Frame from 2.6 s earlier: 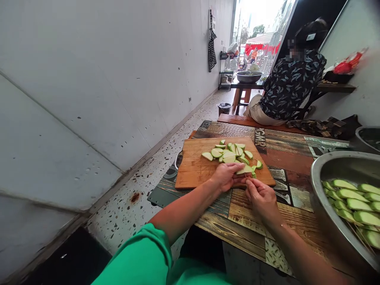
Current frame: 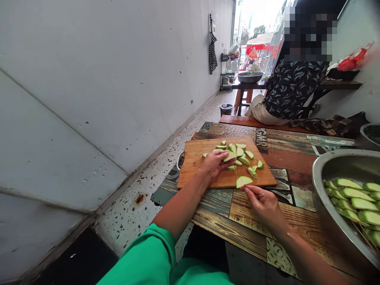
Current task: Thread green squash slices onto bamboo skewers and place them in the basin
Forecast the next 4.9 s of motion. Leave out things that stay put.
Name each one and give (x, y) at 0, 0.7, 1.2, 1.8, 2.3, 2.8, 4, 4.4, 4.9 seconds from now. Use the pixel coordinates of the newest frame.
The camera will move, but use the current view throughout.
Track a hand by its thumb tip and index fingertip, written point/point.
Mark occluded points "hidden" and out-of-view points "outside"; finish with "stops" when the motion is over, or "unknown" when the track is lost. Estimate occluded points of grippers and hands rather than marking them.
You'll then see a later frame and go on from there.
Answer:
bamboo skewer: (241, 177) (242, 177) (248, 178) (263, 173) (258, 170) (257, 170) (242, 179) stops
green squash slice: (243, 181) (243, 179) (247, 176) (263, 169) (258, 170) (257, 171) (243, 181) stops
green squash slice: (230, 156) (233, 158) (242, 164) (261, 161) (256, 162) (255, 163) (238, 172) stops
left hand: (229, 153)/(230, 152) (232, 153)/(232, 154) (241, 162)/(244, 162) (232, 172)/(235, 167) (233, 166)/(237, 160) (231, 153)/(229, 153) (222, 150)/(223, 148) (226, 153)/(226, 152) (224, 149)/(226, 150)
right hand: (245, 189)/(239, 191) (244, 187)/(239, 189) (247, 185)/(241, 186) (262, 176)/(255, 177) (258, 177)/(252, 178) (257, 178)/(251, 179) (246, 188)/(240, 190) (245, 190)/(240, 192) (242, 189)/(237, 191)

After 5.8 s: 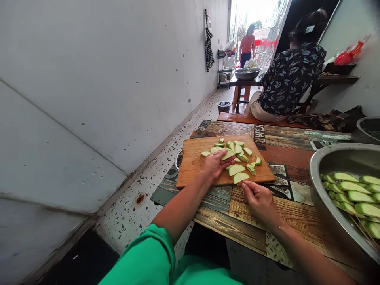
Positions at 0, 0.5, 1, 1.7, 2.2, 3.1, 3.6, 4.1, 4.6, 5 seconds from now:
bamboo skewer: (240, 176) (241, 174) (245, 169) (245, 166) (244, 168) (245, 171) (241, 173) (261, 163) (256, 164) (249, 167)
green squash slice: (240, 177) (242, 175) (246, 168) (246, 163) (246, 164) (247, 171) (243, 176) (263, 167) (257, 169) (251, 172)
green squash slice: (236, 169) (238, 167) (243, 159) (241, 156) (241, 156) (245, 163) (239, 168) (260, 158) (255, 161) (247, 163)
green squash slice: (228, 154) (234, 158) (239, 151) (237, 148) (237, 148) (237, 149) (232, 154) (257, 151) (251, 153) (242, 156)
left hand: (228, 150)/(228, 151) (234, 152)/(234, 153) (249, 159)/(248, 161) (245, 160)/(248, 164) (244, 157)/(248, 161) (242, 153)/(249, 158) (229, 148)/(235, 149) (219, 143)/(218, 139) (217, 154)/(216, 149) (222, 150)/(218, 147)
right hand: (242, 184)/(237, 187) (243, 183)/(238, 185) (247, 175)/(240, 177) (248, 177)/(242, 183) (246, 178)/(240, 184) (249, 179)/(242, 185) (246, 183)/(239, 188) (261, 175)/(253, 177) (258, 176)/(250, 179) (253, 179)/(246, 183)

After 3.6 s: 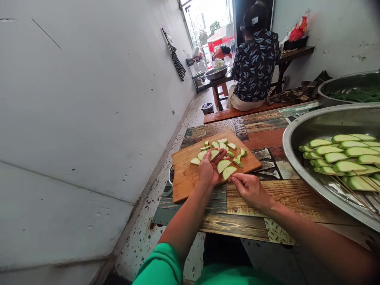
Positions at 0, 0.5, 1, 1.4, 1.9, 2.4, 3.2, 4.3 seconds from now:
bamboo skewer: (226, 170) (242, 154) (237, 157) (232, 161) (228, 167) (226, 171) stops
green squash slice: (229, 172) (245, 157) (240, 161) (235, 165) (231, 170) (230, 174) stops
green squash slice: (223, 165) (240, 150) (236, 154) (230, 158) (225, 164) (223, 168) stops
green squash slice: (214, 154) (235, 144) (231, 148) (223, 153) (218, 159) (216, 164) stops
left hand: (210, 149)/(216, 149) (199, 148)/(199, 144) (203, 159)/(201, 154) (203, 154)/(200, 152) (199, 149)/(198, 148) (196, 149)/(198, 150) (198, 150)/(198, 152) (200, 148)/(202, 152)
right hand: (232, 178)/(229, 185) (244, 166)/(239, 170) (241, 168)/(237, 172) (236, 172)/(233, 178) (234, 177)/(231, 183) (232, 181)/(230, 187) (232, 181)/(229, 188) (230, 181)/(228, 189)

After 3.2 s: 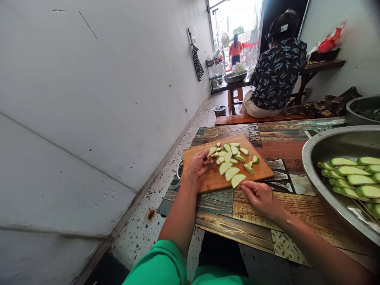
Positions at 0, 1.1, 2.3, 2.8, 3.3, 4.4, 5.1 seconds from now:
bamboo skewer: (235, 177) (233, 176) (236, 176) (238, 170) (270, 177) outside outside
green squash slice: (238, 180) (236, 180) (239, 179) (241, 175) (278, 186) outside outside
green squash slice: (232, 173) (230, 173) (234, 173) (236, 168) (264, 173) (374, 180) (374, 180)
green squash slice: (225, 167) (225, 167) (228, 166) (231, 162) (253, 163) (359, 170) (359, 170)
green squash slice: (212, 151) (214, 153) (220, 156) (225, 155) (244, 151) (347, 161) (347, 161)
left hand: (211, 150)/(210, 151) (213, 148)/(214, 152) (217, 149)/(218, 150) (217, 148)/(223, 151) (226, 159)/(225, 152) (224, 159)/(222, 157) (223, 158)/(224, 154)
right hand: (242, 186)/(238, 192) (240, 185)/(236, 192) (241, 185)/(239, 192) (244, 182)/(240, 187) (292, 202)/(282, 206) unknown

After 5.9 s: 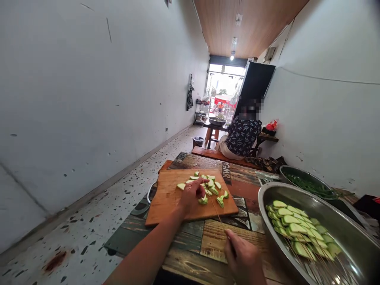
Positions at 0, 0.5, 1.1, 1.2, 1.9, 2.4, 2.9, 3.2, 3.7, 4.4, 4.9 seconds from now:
bamboo skewer: (222, 224) (218, 195) (216, 198) (216, 199) (207, 207) (206, 206) (208, 206) (208, 200) (208, 207) (214, 204) (215, 204)
green squash slice: hidden hidden (205, 184) (203, 184) (192, 181) (194, 181) (197, 183) (197, 179) (200, 184) (208, 189) (210, 191)
left hand: (201, 179)/(209, 184) (203, 182)/(202, 184) (208, 197)/(204, 194) (206, 189)/(203, 187) (190, 179)/(192, 178) (191, 179)/(192, 178) (196, 181)/(195, 181) (193, 177)/(198, 178) (198, 181)/(200, 181) (206, 185)/(207, 186) (210, 186)/(212, 188)
right hand: (231, 240)/(222, 230) (219, 200)/(213, 201) (218, 207)/(213, 201) (218, 208)/(213, 200) (211, 214)/(205, 211) (211, 213)/(205, 211) (212, 211)/(205, 212) (213, 207)/(204, 209) (211, 213)/(204, 212) (213, 206)/(206, 206) (216, 203)/(210, 206)

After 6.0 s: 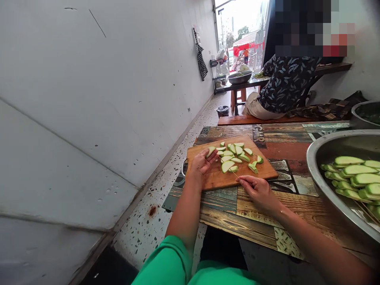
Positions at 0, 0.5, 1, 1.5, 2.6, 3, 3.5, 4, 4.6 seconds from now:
bamboo skewer: (236, 175) (234, 177) (234, 177) (235, 176) (238, 170) (239, 171) (237, 174) (240, 173) (253, 155)
green squash slice: (227, 165) (226, 168) (227, 168) (228, 167) (233, 159) (234, 161) (233, 170) (236, 167) (254, 156)
green squash slice: (211, 150) (210, 151) (212, 153) (217, 153) (225, 149) (225, 151) (220, 153) (231, 158) (249, 148)
left hand: (208, 150)/(210, 149) (208, 149)/(209, 149) (212, 150)/(212, 150) (215, 151)/(215, 150) (230, 150)/(235, 154) (232, 154)/(236, 156) (218, 145)/(224, 148) (229, 151)/(236, 154) (229, 164)/(225, 160)
right hand: (240, 180)/(235, 183) (239, 182)/(234, 184) (240, 182)/(234, 184) (240, 181)/(235, 182) (243, 175)/(237, 175) (242, 178)/(237, 177) (239, 179)/(236, 180) (242, 178)/(237, 177) (256, 166)/(251, 167)

